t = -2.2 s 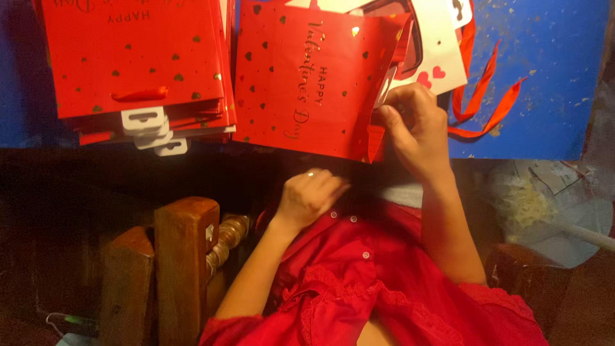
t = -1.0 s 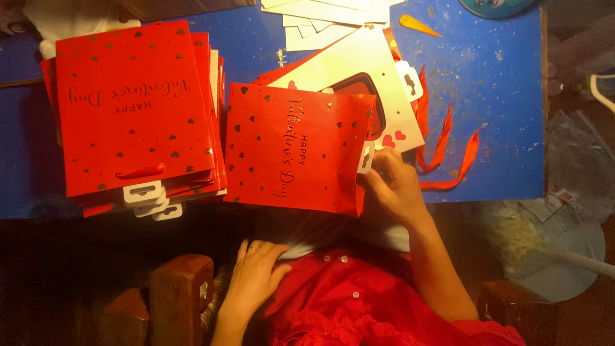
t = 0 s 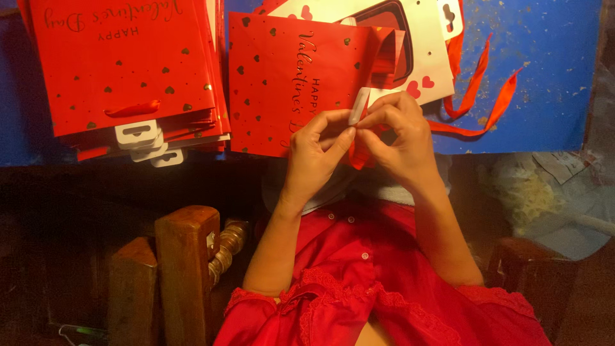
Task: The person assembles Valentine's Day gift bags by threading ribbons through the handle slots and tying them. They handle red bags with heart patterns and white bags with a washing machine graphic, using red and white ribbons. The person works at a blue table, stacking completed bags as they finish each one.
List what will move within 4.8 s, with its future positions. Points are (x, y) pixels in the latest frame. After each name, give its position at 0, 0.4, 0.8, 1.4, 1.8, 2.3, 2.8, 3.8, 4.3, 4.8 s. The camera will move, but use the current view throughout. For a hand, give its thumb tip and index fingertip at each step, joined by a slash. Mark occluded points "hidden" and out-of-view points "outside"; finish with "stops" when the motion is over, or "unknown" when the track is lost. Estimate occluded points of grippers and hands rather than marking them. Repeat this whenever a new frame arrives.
red Valentine's gift bag: (306, 86) (293, 90) (304, 88) (311, 85) (311, 85) (311, 84) (310, 89) (296, 89) (307, 91) (309, 94)
red ribbon: (466, 132) (454, 130) (357, 125) (354, 106) (327, 123) (309, 131) (353, 139) (356, 124) (360, 90) (351, 141)
left hand: (349, 131)/(350, 114) (341, 130)/(343, 125) (317, 118)/(319, 114) (324, 120)/(312, 87) (253, 115)/(243, 89) (227, 121)/(203, 80) (338, 94)/(335, 67) (354, 80)/(346, 79) (363, 87)/(352, 77) (369, 77)/(363, 75)
right hand: (361, 133)/(365, 125) (352, 135)/(362, 126) (372, 121)/(381, 108) (385, 115)/(397, 104) (383, 114)/(396, 103) (383, 115)/(395, 102) (377, 122)/(390, 107) (372, 113)/(385, 69) (374, 141)/(380, 92) (383, 80)/(379, 65)

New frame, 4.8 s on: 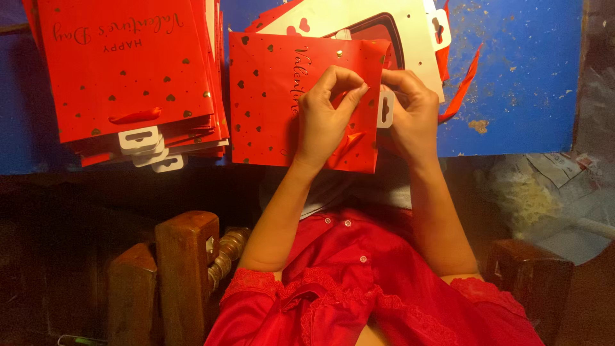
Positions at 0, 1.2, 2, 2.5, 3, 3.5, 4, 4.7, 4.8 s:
red Valentine's gift bag: (306, 101) (310, 101) (310, 98) (318, 86) (320, 84) (339, 72) (345, 74) (342, 122) (394, 82)
red ribbon: (348, 146) (356, 105) (425, 75) (439, 51) (407, 125) (348, 95) (346, 105) (424, 148) hidden
left hand: (363, 84)/(357, 82) (316, 99)/(310, 65) (385, 137)/(373, 82) (372, 132)/(360, 103) (369, 123)/(359, 122) (334, 148)/(328, 139) (328, 141)/(329, 130) (312, 271)/(297, 285) (327, 220)/(316, 233)
right hand: (377, 87)/(373, 72) (421, 77)/(414, 78) (484, 87)/(475, 78) (501, 66)/(488, 53) (440, 107)/(432, 102) (361, 120)/(364, 116) (376, 136)/(376, 111) (429, 133)/(439, 125) (449, 121)/(468, 118)

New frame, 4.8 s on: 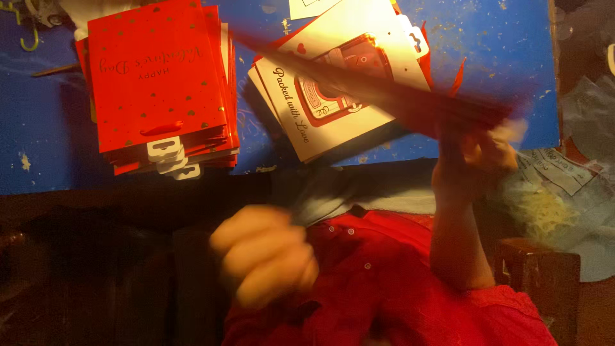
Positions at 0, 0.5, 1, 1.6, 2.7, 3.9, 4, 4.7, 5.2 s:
red Valentine's gift bag: (384, 91) (339, 84) (335, 84) (332, 86) (336, 83) (331, 84) stops
red ribbon: (457, 79) (457, 79) (457, 79) (457, 79) (425, 73) (418, 107) (418, 108) (432, 94) (432, 101)
left hand: (325, 203)/(314, 210) (393, 137)/(374, 103) (396, 138)/(365, 90) (395, 139)/(371, 95) (369, 137)/(361, 105) (365, 125)/(366, 110) (366, 125)/(366, 110) (376, 130)/(368, 107) (381, 133)/(368, 109)
right hand: (437, 122)/(456, 118) (402, 120)/(390, 123) (460, 103)/(457, 101) (446, 56)/(456, 45) (436, 87)/(425, 76) (387, 121)/(390, 115) (390, 121)/(392, 116) (389, 120)/(392, 115) (385, 126)/(385, 122)

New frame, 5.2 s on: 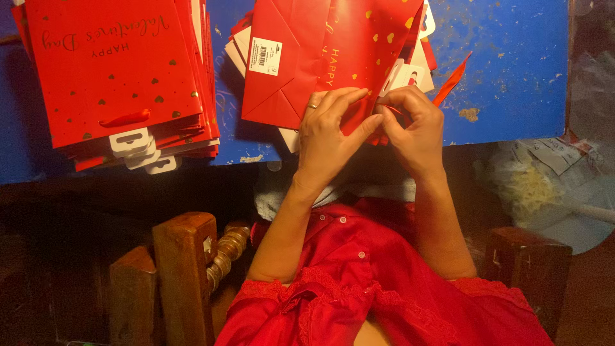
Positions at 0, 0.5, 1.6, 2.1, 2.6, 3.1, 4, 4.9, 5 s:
red Valentine's gift bag: (325, 65) (328, 63) (330, 63) (330, 63) (329, 63) (330, 63) (328, 62) (308, 100) (307, 99)
red ribbon: (440, 96) (406, 103) (376, 96) (327, 82) (332, 86) (326, 91) (321, 95) (348, 131) (347, 132)
left hand: (376, 119)/(363, 92) (356, 94)/(357, 89) (349, 87)/(349, 91) (291, 79)/(305, 80) (271, 83)/(282, 86) (262, 85)/(272, 80) (251, 80)/(258, 70) (353, 78)/(352, 92) (354, 76)/(352, 90)
right hand: (380, 109)/(381, 105) (394, 98)/(391, 95) (387, 98)/(388, 79) (396, 103)/(394, 91) (400, 101)/(400, 93) (385, 103)/(394, 88) (390, 97)/(403, 64) (385, 118)/(385, 71) (384, 118)/(384, 73)

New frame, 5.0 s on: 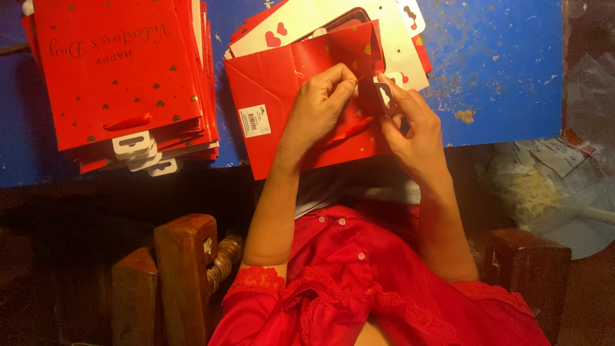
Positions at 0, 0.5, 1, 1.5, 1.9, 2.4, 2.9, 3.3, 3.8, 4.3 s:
red ribbon: (346, 135) (340, 138) (340, 140) (342, 138) (346, 135) (373, 70) (361, 84) (369, 87) (365, 88) (368, 83)
left hand: (351, 79)/(350, 94) (355, 75)/(352, 88) (350, 78)/(349, 98) (345, 68)/(346, 90) (358, 63)/(354, 85) (360, 79)/(353, 80) (372, 124)/(364, 74) (368, 120)/(361, 66) (365, 121)/(362, 72) (356, 110)/(346, 64)
right hand: (382, 120)/(381, 76) (389, 123)/(375, 86) (370, 85)/(362, 74) (371, 82)/(363, 70) (372, 74)/(369, 68) (432, 48)/(424, 44) (382, 79)/(379, 70) (399, 59)/(404, 48) (378, 80)/(378, 65) (402, 53)/(403, 54)

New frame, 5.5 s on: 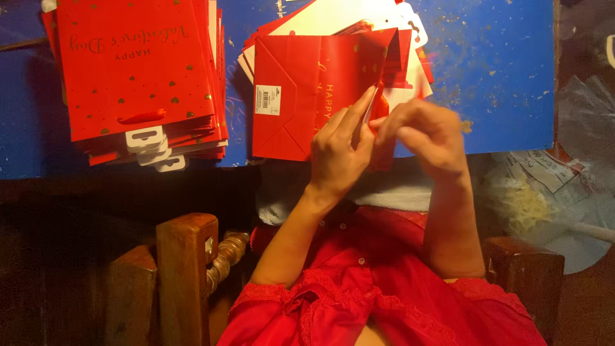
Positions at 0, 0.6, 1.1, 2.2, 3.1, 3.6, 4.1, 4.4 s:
red Valentine's gift bag: (322, 98) (331, 87) (327, 90) (141, 69) (146, 66) (148, 75) (151, 88) (156, 83)
red ribbon: (380, 120) (354, 91) hidden hidden hidden hidden hidden hidden
left hand: (366, 123)/(372, 83) (339, 140)/(347, 96) (354, 140)/(358, 100) (227, 102)/(191, 59) (211, 7)/outside outside (233, 25)/outside (248, 26)/(240, 8)
right hand: (406, 127)/(399, 129) (374, 136)/(378, 129) (422, 140)/(431, 75) (244, 87)/(242, 78) (229, 5)/outside outside (263, 24)/outside outside

